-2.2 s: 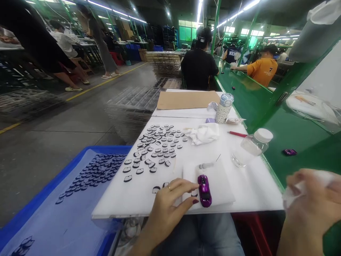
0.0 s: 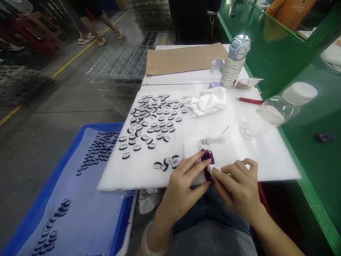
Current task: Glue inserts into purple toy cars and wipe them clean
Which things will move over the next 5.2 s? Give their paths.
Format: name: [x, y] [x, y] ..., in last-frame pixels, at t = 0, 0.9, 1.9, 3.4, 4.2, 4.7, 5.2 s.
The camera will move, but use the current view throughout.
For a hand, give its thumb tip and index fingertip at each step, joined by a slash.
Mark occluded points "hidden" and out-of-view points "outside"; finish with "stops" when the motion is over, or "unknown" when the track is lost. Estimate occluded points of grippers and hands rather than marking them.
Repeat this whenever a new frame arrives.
purple toy car: [208, 161] [302, 163] outside hidden hidden hidden hidden
purple toy car: [326, 137] [326, 137] [248, 162] [204, 174] stops
small white wiping tissue: [213, 169] [253, 144] stops
clear glue syringe: [212, 141] [212, 141] [212, 141] [262, 166] [262, 168] [264, 170] [245, 158]
left hand: [206, 177]/[211, 161] [212, 183]/[204, 169] [207, 185]/[203, 166] [219, 187]/[208, 163] [220, 186]/[208, 163] stops
right hand: [217, 173]/[213, 172] [294, 168]/[309, 159] [260, 165]/[258, 153] [314, 154]/[256, 188] [278, 166]/[253, 188] [270, 173]/[250, 188] [270, 170]/[238, 157]

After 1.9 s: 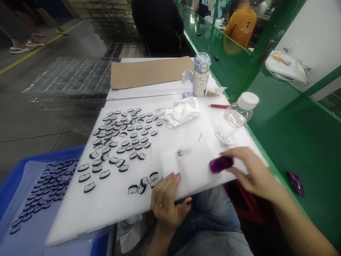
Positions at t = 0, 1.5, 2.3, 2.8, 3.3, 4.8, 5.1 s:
purple toy car: [221, 164] [174, 189] [177, 187] [179, 187] [182, 186] [186, 183] [186, 183]
clear glue syringe: [184, 151] [229, 166] [229, 168] [232, 169] [217, 161] [249, 197] [248, 206]
left hand: [189, 196]/[182, 177] [199, 195]/[188, 173] [199, 194]/[187, 173] [200, 195]/[187, 173] [200, 192]/[187, 173] [198, 186]/[188, 172] [199, 185]/[188, 172]
right hand: [233, 163]/[229, 153] [257, 150]/[226, 188] [234, 166]/[225, 188] [229, 173]/[223, 189] [233, 169]/[210, 162] [240, 192]/[229, 210] [227, 197]/[227, 216]

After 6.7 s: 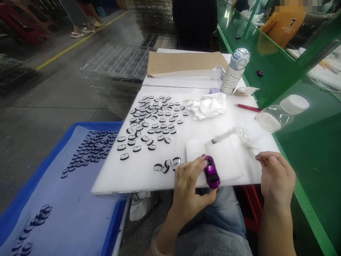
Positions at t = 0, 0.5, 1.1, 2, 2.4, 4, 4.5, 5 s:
small white wiping tissue: [249, 145] [249, 145] [249, 145] hidden hidden hidden [202, 195] [222, 199]
black-edged window insert: hidden hidden [177, 163] [173, 166] [187, 175] [199, 183] [194, 188] [202, 191]
left hand: [211, 182]/[209, 163] [210, 182]/[213, 171] [181, 182]/[178, 168] [175, 165]/[172, 166] [187, 175]/[187, 168] [197, 180]/[203, 173] [202, 190]/[203, 181] [201, 194]/[205, 184]
right hand: [268, 156]/[261, 155] [261, 159]/[254, 162] [257, 145]/[257, 147] unknown

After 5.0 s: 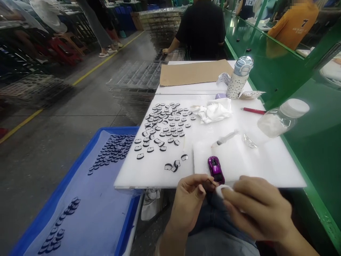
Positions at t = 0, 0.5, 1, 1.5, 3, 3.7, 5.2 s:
purple toy car: [216, 170] [216, 170] [216, 171] [216, 171] [216, 170] [279, 165] hidden
small white wiping tissue: [223, 191] [232, 172] [229, 174] [229, 175] [252, 150] stops
left hand: [205, 189]/[210, 181] [218, 180]/[223, 171] [212, 176]/[219, 167] [216, 184]/[218, 168] [217, 186]/[215, 176] [216, 181]/[209, 168] [210, 172]/[214, 170]
right hand: [228, 193]/[220, 190] [230, 172]/[226, 170] [226, 174]/[224, 173] [230, 180]/[225, 176] [224, 181]/[220, 173] [278, 170]/[290, 159] unknown

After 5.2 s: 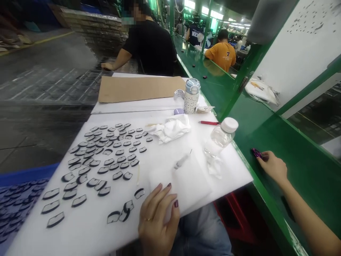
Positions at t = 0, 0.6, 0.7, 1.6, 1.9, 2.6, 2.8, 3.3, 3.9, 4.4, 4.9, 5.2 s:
purple toy car: hidden [175, 199] [174, 199] [180, 203] [181, 202] [181, 201] [181, 201] stops
clear glue syringe: [182, 161] [182, 161] [182, 161] [213, 189] [208, 188] [221, 186] [221, 187] [223, 191] [233, 207] [229, 197] [227, 206] [229, 214]
left hand: [173, 202]/[177, 197] [170, 212]/[175, 209] [172, 213]/[175, 213] [191, 214]/[182, 190] [190, 213]/[182, 190] [191, 211]/[183, 189] [191, 210]/[183, 189] [193, 211]/[183, 189] [193, 210]/[182, 188] stops

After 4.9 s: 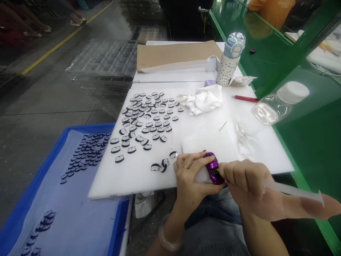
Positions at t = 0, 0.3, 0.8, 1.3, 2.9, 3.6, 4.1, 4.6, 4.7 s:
clear bottle with white cap: [272, 108] [272, 108] [272, 108] [272, 108] [272, 108] [282, 109] [264, 112] [269, 109] [269, 109]
small white wiping tissue: [247, 144] [247, 144] [247, 144] [247, 144] [331, 126] [287, 123] [279, 94] outside [311, 139]
clear glue syringe: [277, 187] [279, 195] [268, 220] [213, 140] stops
black-edged window insert: hidden [153, 168] [153, 168] [153, 168] [152, 177] [145, 176] [206, 183] [203, 178] [204, 178]
left hand: [222, 179]/[213, 159] [224, 180]/[213, 159] [225, 178]/[214, 159] [224, 182]/[213, 159] [150, 186]/[153, 178] [147, 180]/[146, 168] [199, 177]/[203, 165] [199, 173]/[204, 164] [200, 174]/[205, 166]
right hand: [277, 190]/[261, 196] [272, 204]/[260, 203] [255, 220]/[251, 220] [228, 140]/[205, 146] outside [310, 98]/[299, 100] [288, 94]/[297, 81] outside [323, 128]/[314, 139]

